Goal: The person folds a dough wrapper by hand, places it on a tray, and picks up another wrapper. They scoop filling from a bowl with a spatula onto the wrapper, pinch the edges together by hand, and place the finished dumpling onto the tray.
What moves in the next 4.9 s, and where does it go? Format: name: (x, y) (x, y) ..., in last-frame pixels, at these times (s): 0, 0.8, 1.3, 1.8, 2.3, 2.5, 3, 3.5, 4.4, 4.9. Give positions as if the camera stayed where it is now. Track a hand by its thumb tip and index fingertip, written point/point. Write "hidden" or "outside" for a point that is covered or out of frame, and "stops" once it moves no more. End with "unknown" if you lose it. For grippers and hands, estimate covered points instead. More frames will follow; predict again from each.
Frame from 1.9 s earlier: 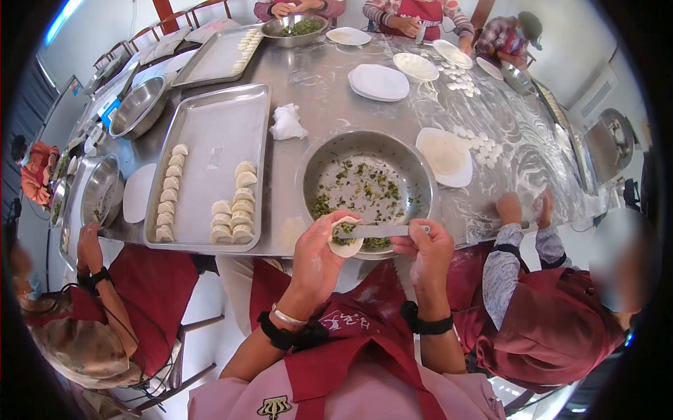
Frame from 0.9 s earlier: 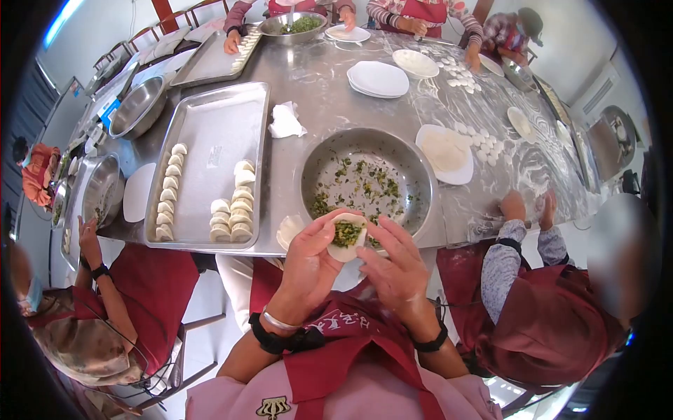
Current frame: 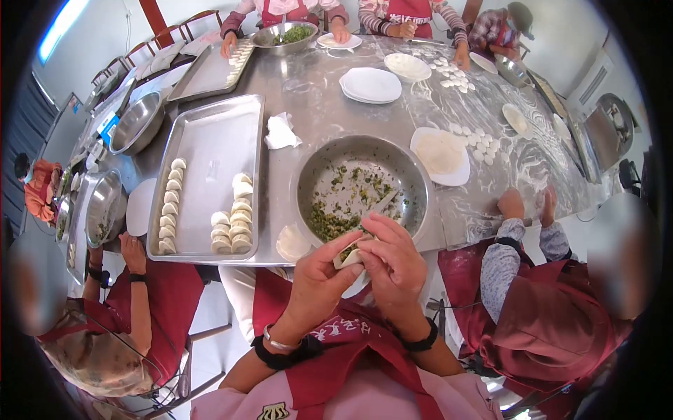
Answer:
dumpling wrapper with green filling: (351, 252) (357, 247) (354, 248) (350, 253) (349, 250) (349, 240) (346, 229) (346, 237) (347, 254) (354, 257)
left hand: (363, 268)/(358, 231) (350, 260)/(348, 229) (352, 261)/(350, 230) (352, 264)/(352, 238) (347, 256)/(349, 234) (345, 245)/(348, 226) (341, 237)/(339, 213) (346, 246)/(345, 221) (349, 257)/(350, 234) (347, 260)/(351, 238)
right hand: (361, 250)/(364, 241) (370, 258)/(375, 235) (364, 261)/(370, 239) (359, 258)/(360, 246) (359, 255)/(359, 240) (368, 236)/(367, 225) (358, 240)/(361, 220) (356, 243)/(359, 231) (356, 255)/(361, 244) (354, 259)/(355, 241)

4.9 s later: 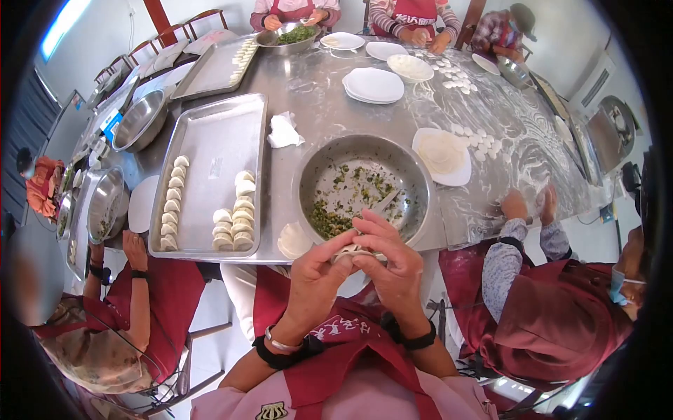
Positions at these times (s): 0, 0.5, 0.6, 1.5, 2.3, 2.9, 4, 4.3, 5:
dumpling wrapper with green filling: (355, 254) (352, 255) (351, 256) (346, 257) (344, 281) (341, 277) (339, 263) (344, 267) (344, 277)
left hand: (348, 257)/(352, 235) (345, 259)/(352, 230) (348, 260)/(353, 228) (348, 268)/(345, 235) (350, 281)/(349, 245) (351, 280)/(352, 251) (321, 261)/(340, 232) (328, 263)/(351, 236) (322, 262)/(356, 251)
right hand: (355, 256)/(357, 238) (353, 259)/(354, 244) (354, 259)/(354, 244) (345, 262)/(348, 240) (337, 283)/(335, 265) (337, 284)/(337, 255) (341, 268)/(347, 240) (348, 261)/(351, 251) (350, 273)/(350, 265)

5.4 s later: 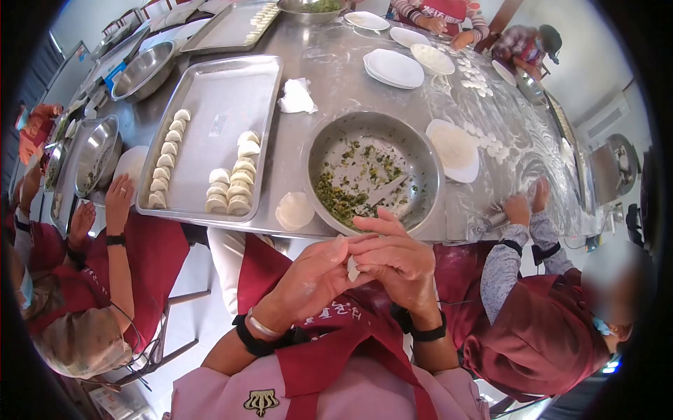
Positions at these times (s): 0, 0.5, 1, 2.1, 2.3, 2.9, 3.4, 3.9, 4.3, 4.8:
dumpling wrapper with green filling: (354, 269) (363, 245) (357, 255) (356, 254) (353, 263) (352, 250) (350, 248) (342, 244) (347, 257) (342, 251)
left hand: (341, 238)/(375, 237) (357, 256)/(366, 226) (349, 256)/(357, 233) (354, 261)/(361, 242) (357, 262)/(359, 237) (346, 251)/(364, 230) (333, 242)/(362, 226) (344, 256)/(353, 219) (353, 262)/(349, 220) (349, 260)/(357, 238)
right hand: (358, 271)/(357, 258) (362, 242)/(366, 232) (355, 245)/(359, 236) (345, 256)/(348, 237) (344, 260)/(345, 239) (347, 249)/(349, 223) (344, 245)/(350, 214) (347, 253)/(356, 217) (348, 264)/(349, 246) (346, 253)/(344, 230)

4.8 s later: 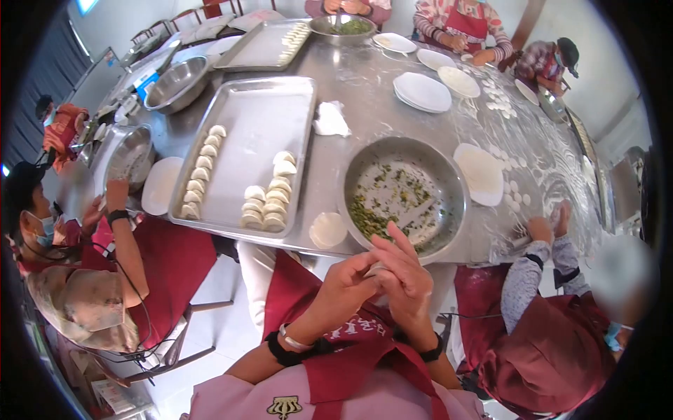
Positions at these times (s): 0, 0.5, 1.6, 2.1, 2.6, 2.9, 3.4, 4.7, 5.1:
dumpling wrapper with green filling: (375, 270) (251, 174) (261, 180) stops
steel bowl of green filling: (405, 198) (405, 198) (405, 198) (405, 198) (405, 198) (405, 198) (408, 200) (401, 176) (400, 193)
left hand: (380, 278)/(389, 258) (251, 177)/(255, 161) (258, 179)/(265, 172) (304, 212)/(309, 199) (332, 234)/(336, 217) (326, 224)/(326, 205) (326, 218)/(322, 197) (333, 221)/(324, 193) (286, 256)/(279, 234)
right hand: (378, 272)/(378, 250) (421, 280)/(417, 271) (424, 284)/(419, 275) (421, 285)/(419, 275) (418, 288)/(415, 280) (443, 268)/(442, 262) (447, 228)/(451, 224) (457, 216)/(442, 218) (436, 241)/(416, 250)

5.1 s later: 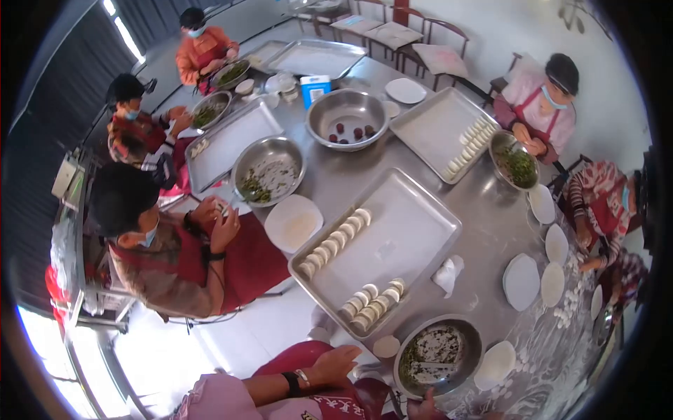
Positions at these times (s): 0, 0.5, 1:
steel bowl of green filling: (439, 358) (435, 358) (414, 324)
left hand: (355, 365)/(360, 350) (306, 328)/(311, 321) (356, 337)/(360, 326)
right hand: (431, 390)/(418, 385) (415, 379)/(403, 375) (429, 364)/(418, 357)

